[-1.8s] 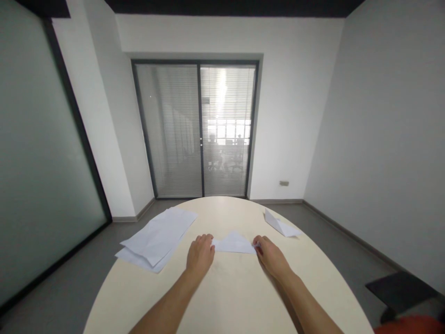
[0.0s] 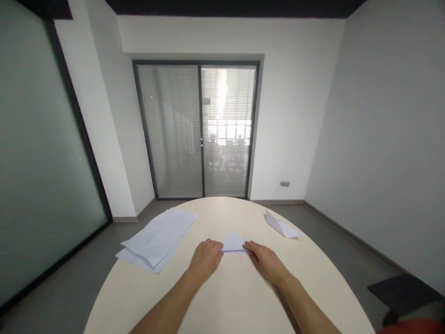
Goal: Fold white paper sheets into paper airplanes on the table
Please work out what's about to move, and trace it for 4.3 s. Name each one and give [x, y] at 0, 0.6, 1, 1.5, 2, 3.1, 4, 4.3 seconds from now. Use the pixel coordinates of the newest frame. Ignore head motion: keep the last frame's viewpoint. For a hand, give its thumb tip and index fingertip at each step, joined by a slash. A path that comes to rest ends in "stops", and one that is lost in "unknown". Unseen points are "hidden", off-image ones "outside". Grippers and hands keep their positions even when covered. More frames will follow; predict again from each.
left hand: [221, 252]/[223, 251] [218, 250]/[221, 254] [220, 251]/[220, 256] [220, 252]/[221, 254] [215, 249]/[216, 241] [218, 246]/[221, 243] [212, 252]/[222, 251] [224, 255]/[231, 255]
right hand: [249, 251]/[241, 247] [254, 250]/[246, 244] [255, 249]/[250, 241] [255, 249]/[254, 244] [256, 252]/[255, 247] [256, 243]/[255, 248] [257, 250]/[255, 252] [259, 251]/[259, 252]

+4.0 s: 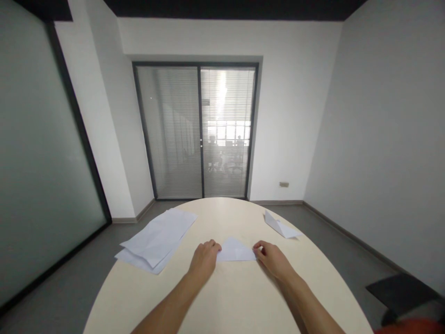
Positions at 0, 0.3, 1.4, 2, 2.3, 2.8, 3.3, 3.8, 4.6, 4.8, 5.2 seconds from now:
white paper sheet with folds: [235, 250] [236, 251] [232, 253] [232, 256] [229, 258] [231, 259] [232, 259] [231, 256] [230, 252] [230, 249] [229, 243]
left hand: [211, 252]/[221, 251] [223, 256]/[230, 255] [229, 266]/[233, 262] [227, 269]/[232, 258] [230, 273]/[232, 248] [229, 272]/[228, 250] [228, 270]/[232, 253] [226, 269]/[231, 261] [213, 254]/[224, 244] [211, 252]/[221, 240] [212, 248]/[218, 238]
right hand: [256, 250]/[254, 252] [258, 251]/[258, 252] [235, 271]/[232, 249] [232, 271]/[233, 246] [230, 276]/[228, 248] [234, 270]/[235, 247] [236, 267]/[235, 247] [235, 268]/[232, 249] [241, 254]/[236, 246] [242, 251]/[238, 243] [242, 246]/[238, 238]

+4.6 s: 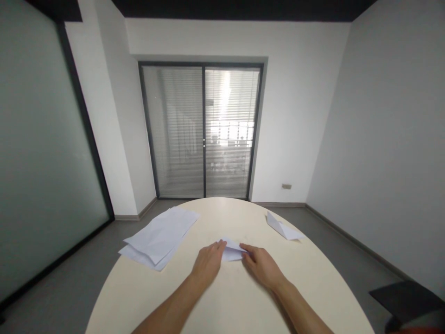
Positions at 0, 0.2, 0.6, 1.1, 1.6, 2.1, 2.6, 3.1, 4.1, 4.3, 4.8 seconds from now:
white paper sheet with folds: [233, 250] [233, 248] [232, 242] [237, 242] [229, 250] [227, 259] [232, 260] [236, 263] [238, 266] [235, 265] [235, 261]
left hand: [216, 252]/[226, 243] [214, 250]/[224, 239] [215, 246]/[221, 237] [220, 246]/[228, 233] [216, 239]/[222, 235] [218, 248]/[221, 241] [231, 270]/[235, 254] [235, 281]/[239, 264] [235, 287]/[240, 269] [234, 282]/[238, 267] [232, 277]/[235, 262]
right hand: [243, 253]/[239, 245] [245, 250]/[241, 242] [245, 245]/[241, 237] [245, 248]/[240, 232] [245, 254]/[233, 236] [239, 268]/[226, 250] [239, 268]/[232, 248] [241, 259]/[235, 249] [241, 261]/[237, 247] [238, 263]/[234, 248] [242, 260]/[234, 249]

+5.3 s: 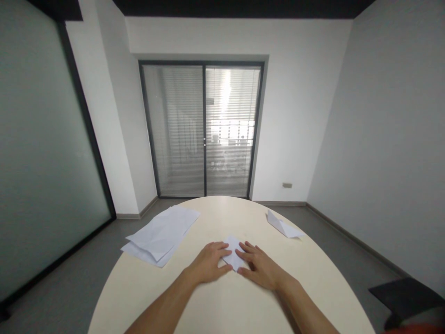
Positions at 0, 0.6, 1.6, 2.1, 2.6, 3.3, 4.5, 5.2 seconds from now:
white paper sheet with folds: [234, 254] [232, 252] [234, 257] [234, 261] [235, 260] [235, 264] [238, 266] [238, 263]
left hand: [231, 269]/[233, 253] [231, 267]/[233, 257] [226, 253]/[228, 256] [222, 249]/[226, 250] [221, 253]/[228, 245] [228, 259]/[232, 254] [230, 268]/[236, 254] [230, 263]/[232, 255]
right hand: [240, 272]/[235, 251] [239, 269]/[235, 263] [243, 252]/[249, 268] [244, 252]/[243, 260] [246, 250]/[241, 247] [240, 260]/[232, 253] [243, 257]/[243, 243] [250, 252]/[247, 247]

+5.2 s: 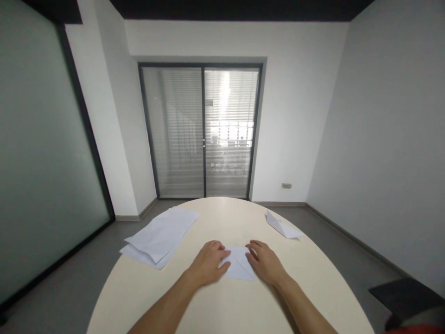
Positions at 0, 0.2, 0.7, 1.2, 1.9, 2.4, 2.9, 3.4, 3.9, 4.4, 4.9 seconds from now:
white paper sheet with folds: [237, 263] [237, 265] [234, 261] [234, 241] [233, 255] [234, 254] [233, 255] [234, 251] [235, 250] [233, 251] [230, 255]
left hand: [229, 264]/[231, 256] [228, 264]/[232, 257] [222, 249]/[223, 234] [222, 247]/[226, 244] [230, 261]/[230, 256] [222, 254]/[227, 254] [229, 270]/[231, 254] [226, 256]/[231, 254] [222, 255]/[226, 245] [223, 254]/[229, 252] [222, 257]/[230, 257]
right hand: [249, 253]/[247, 247] [249, 251]/[249, 254] [245, 247]/[247, 252] [246, 247]/[244, 249] [242, 260]/[234, 256] [245, 268]/[241, 262] [243, 282]/[237, 256] [245, 256]/[241, 256] [247, 252]/[241, 246] [246, 255]/[236, 249] [231, 267]/[228, 247]

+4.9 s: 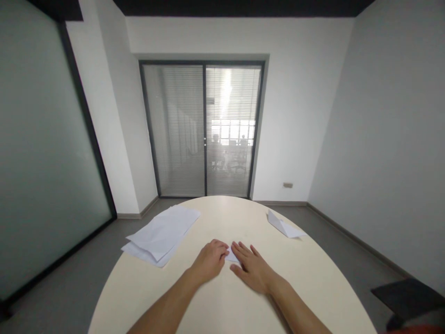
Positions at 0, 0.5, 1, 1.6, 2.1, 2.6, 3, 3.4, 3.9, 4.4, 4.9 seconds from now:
white paper sheet with folds: [232, 254] [233, 254] [235, 255] [235, 254] [237, 254] [239, 254] [237, 251] [236, 251] [236, 248] [236, 246] [235, 242]
left hand: [223, 256]/[231, 256] [228, 260]/[233, 253] [228, 260]/[233, 255] [228, 260]/[234, 255] [230, 260]/[235, 256] [230, 259]/[235, 257] [228, 255]/[231, 254] [228, 254]/[231, 253] [226, 250]/[230, 249] [223, 245]/[229, 246] [223, 245]/[226, 244]
right hand: [232, 266]/[229, 247] [237, 261]/[233, 245] [239, 262]/[235, 245] [239, 261]/[235, 246] [243, 262]/[236, 254] [250, 261]/[245, 260] [247, 259]/[241, 256] [247, 255]/[242, 254] [248, 248]/[245, 249] [250, 245]/[245, 243] [247, 241]/[245, 240]

